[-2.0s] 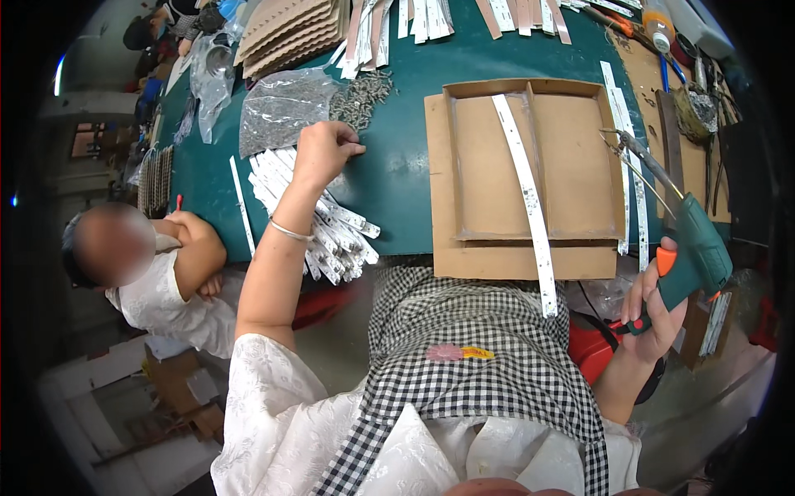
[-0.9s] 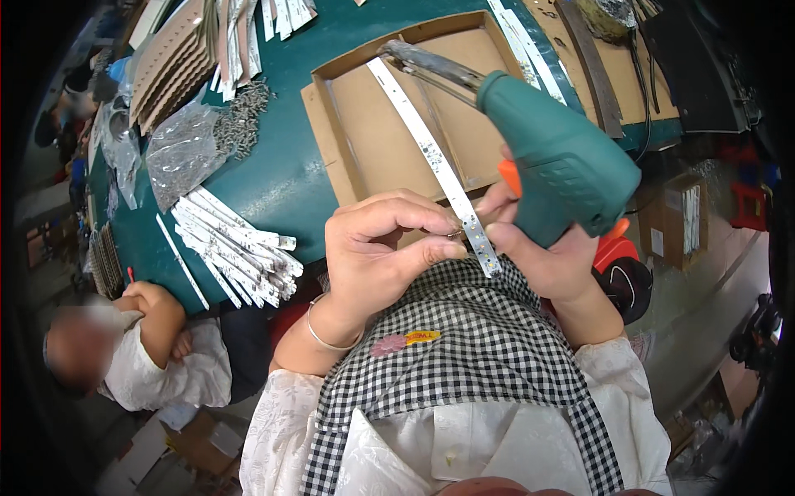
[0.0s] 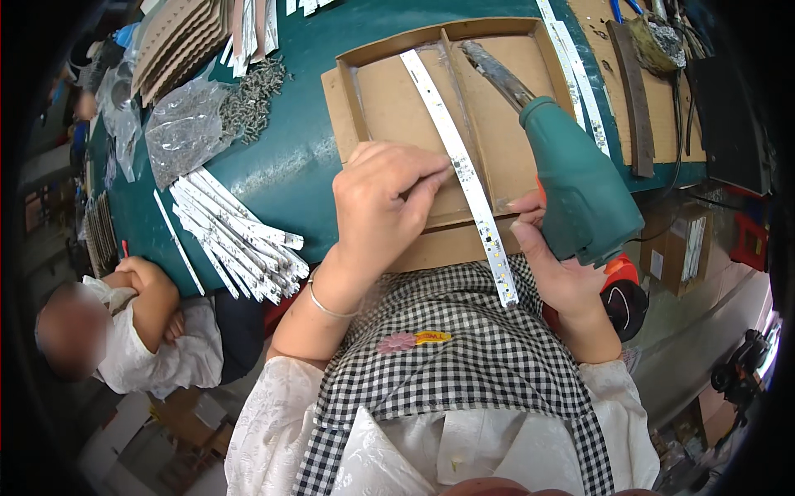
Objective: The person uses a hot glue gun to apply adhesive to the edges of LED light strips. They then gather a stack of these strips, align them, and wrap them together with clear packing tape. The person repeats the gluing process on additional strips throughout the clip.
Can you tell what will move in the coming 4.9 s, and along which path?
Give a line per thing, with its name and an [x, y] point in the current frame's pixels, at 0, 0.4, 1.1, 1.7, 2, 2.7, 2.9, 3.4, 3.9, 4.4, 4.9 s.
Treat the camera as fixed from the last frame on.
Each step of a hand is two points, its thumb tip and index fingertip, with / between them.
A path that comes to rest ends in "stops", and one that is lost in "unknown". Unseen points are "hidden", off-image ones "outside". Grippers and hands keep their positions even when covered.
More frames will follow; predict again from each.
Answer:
green soldering gun: [565, 167] [543, 165] [636, 205] [618, 215] [620, 218] [651, 214] [670, 208] [716, 243] [665, 207] [676, 191] [638, 216]
white LED strip: [467, 176] [467, 176] [467, 176] [467, 176] [467, 176] [467, 176] [467, 176] [467, 176] [467, 175] [238, 238] [247, 231]
white LED strip: [588, 99] [588, 99] [588, 99] [588, 99] [588, 99] [588, 99] [588, 99] [588, 99] [588, 99] [588, 99] [486, 166]
left hand: [441, 175]/[443, 168] [437, 163]/[443, 152] [439, 172]/[445, 163] [439, 169]/[445, 165] [438, 168]/[444, 164] [441, 169]/[444, 166] [443, 167]/[443, 167] [425, 177]/[429, 160] [483, 273]/[506, 252] [300, 298]/[302, 276] [266, 258]/[278, 237]
right hand: [516, 228]/[530, 188] [515, 224]/[524, 184] [579, 262]/[602, 200] [587, 286]/[596, 232] [587, 290]/[599, 225] [614, 284]/[625, 215] [632, 278]/[638, 205] [646, 268]/[686, 219] [630, 218]/[650, 213] [622, 206]/[651, 186] [554, 256]/[604, 200]

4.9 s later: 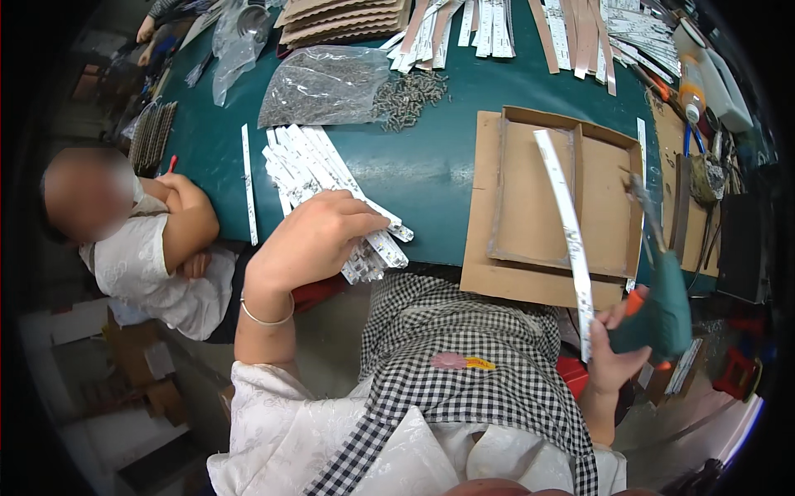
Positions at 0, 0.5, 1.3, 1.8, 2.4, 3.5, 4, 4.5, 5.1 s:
green soldering gun: [662, 301] [628, 292] [634, 278] [598, 298] [595, 292] [617, 279] [644, 307] [643, 299] [646, 295]
white LED strip: [571, 236] [547, 229] stops
left hand: [359, 238]/[383, 223] [436, 100]/[435, 92] [515, 241]/[529, 234] [516, 218]/[526, 211] [525, 220]/[530, 216] [533, 221]/[536, 218] [532, 220]/[532, 220] stops
right hand: [593, 320]/[640, 286] [574, 309]/[594, 293] [577, 304]/[599, 278] [557, 319]/[568, 308] [551, 335]/[566, 293] [562, 316]/[587, 276] [613, 351]/[622, 304] [611, 343]/[622, 302] [611, 342]/[624, 301]

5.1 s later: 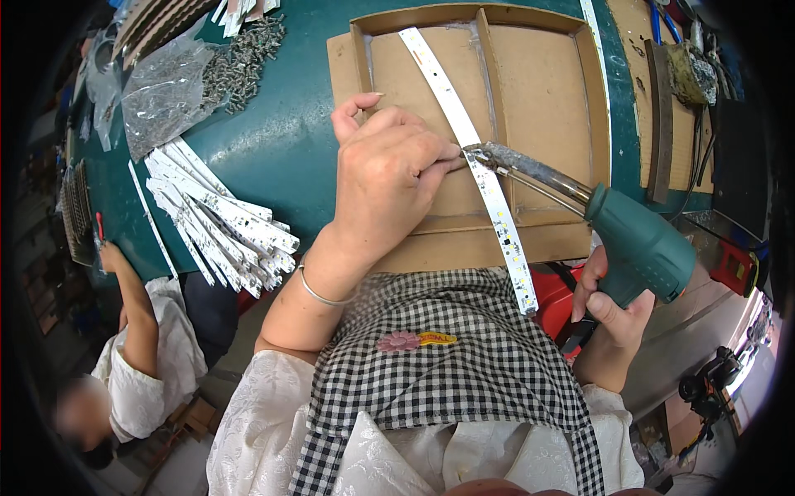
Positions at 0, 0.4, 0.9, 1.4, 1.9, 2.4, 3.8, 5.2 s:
green soldering gun: [631, 233] [676, 232] [709, 264] [657, 197] [685, 246] [592, 222] [620, 214] [604, 211]
white LED strip: [479, 166] [479, 166] [479, 166] [453, 153] [230, 205] hidden hidden hidden
white LED strip: [606, 97] [606, 97] [606, 97] [606, 97] [530, 121] [471, 155] [463, 171] [463, 171]
small dark electronic component: hidden hidden hidden hidden hidden hidden [514, 251] [444, 151]
left hand: [451, 155]/[448, 158] [453, 156]/[448, 158] [436, 171]/[442, 159] [490, 276]/[512, 253] [267, 258]/[287, 244] [262, 127]/[271, 107] [507, 263]/[508, 249] [427, 156]/[437, 151]
right hand: [589, 299]/[601, 240] [630, 301]/[629, 226] [634, 270]/[681, 236] [600, 203]/[630, 190] [592, 259]/[650, 214] [524, 259]/[554, 218] [516, 250]/[542, 245] [522, 256]/[534, 244]

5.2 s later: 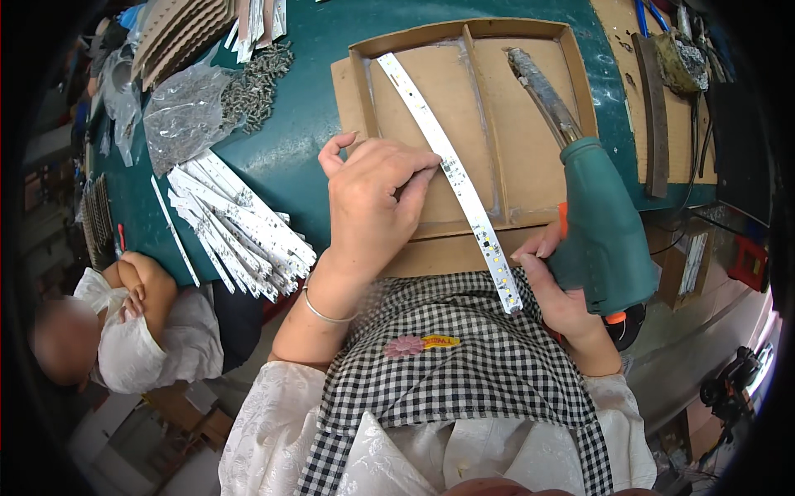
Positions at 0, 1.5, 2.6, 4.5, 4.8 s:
green soldering gun: [600, 211] [566, 176] [567, 175] [622, 232] [613, 234]
right hand: [523, 260]/[531, 247] [508, 248]/[518, 225] [508, 248]/[520, 222] [579, 309]/[596, 225] [574, 309]/[588, 235]

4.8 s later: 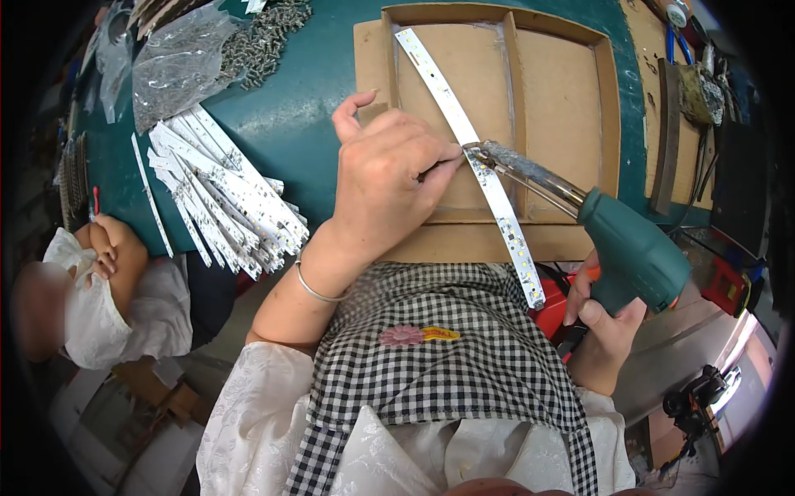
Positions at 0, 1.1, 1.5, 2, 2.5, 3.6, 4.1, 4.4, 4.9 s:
green soldering gun: [624, 239] [624, 242] [657, 246] [715, 271] [702, 229] [693, 198] [697, 208] stops
white LED strip: [479, 164] [479, 164] [479, 164] [479, 164] [479, 164] [479, 164] [474, 160] [476, 154] [239, 170]
left hand: [453, 156]/[450, 157] [453, 155]/[450, 157] [452, 155]/[449, 158] [450, 158]/[448, 158] [444, 154]/[443, 151] [445, 155]/[443, 154] [386, 224]/[392, 225] [178, 253]/[171, 252] [184, 224]/[174, 225]
right hand: [584, 308]/[596, 237] [581, 304]/[597, 242] [605, 314]/[615, 243] [701, 339]/[684, 240] [709, 252]/[692, 222] [688, 209]/[680, 226] [531, 242]/[518, 210] [512, 251]/[501, 229] [288, 199]/[241, 202]

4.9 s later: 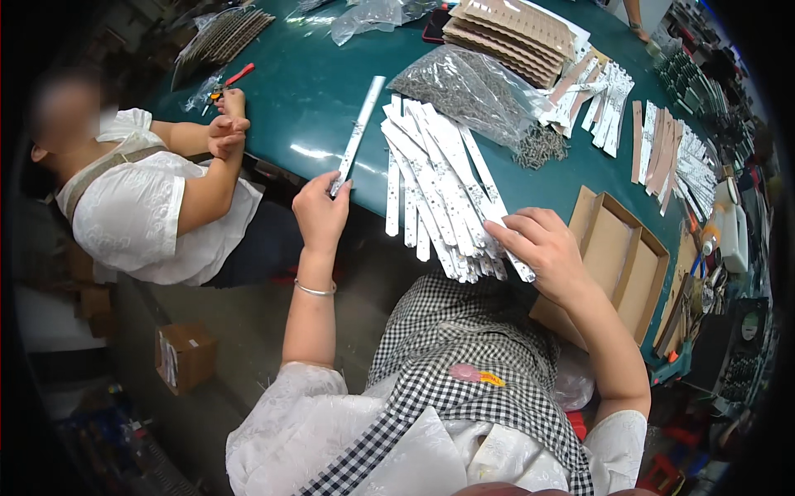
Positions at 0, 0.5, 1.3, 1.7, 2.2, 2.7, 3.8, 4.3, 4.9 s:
white LED strip: [358, 134] [387, 174] hidden hidden hidden hidden hidden hidden hidden
bunch of white LED strips: [441, 188] [441, 188] [440, 193] [435, 188] [433, 193] [443, 212] [522, 112] [491, 106] [518, 116]
left hand: [347, 184]/[335, 176] [398, 251]/[381, 225] [415, 260]/[424, 227] [429, 228]/[460, 215] [439, 244]/[460, 238] [444, 246]/[460, 238] [530, 128]/[502, 40] [522, 170]/[510, 72] [559, 144]/[539, 61]
right hand: [518, 248]/[493, 225] [525, 247]/[498, 217] [498, 267]/[489, 212] [494, 275]/[469, 221] [467, 274]/[459, 241] [471, 268]/[469, 232] [500, 153]/[543, 85] [451, 164]/[530, 82] [457, 180]/[549, 76]

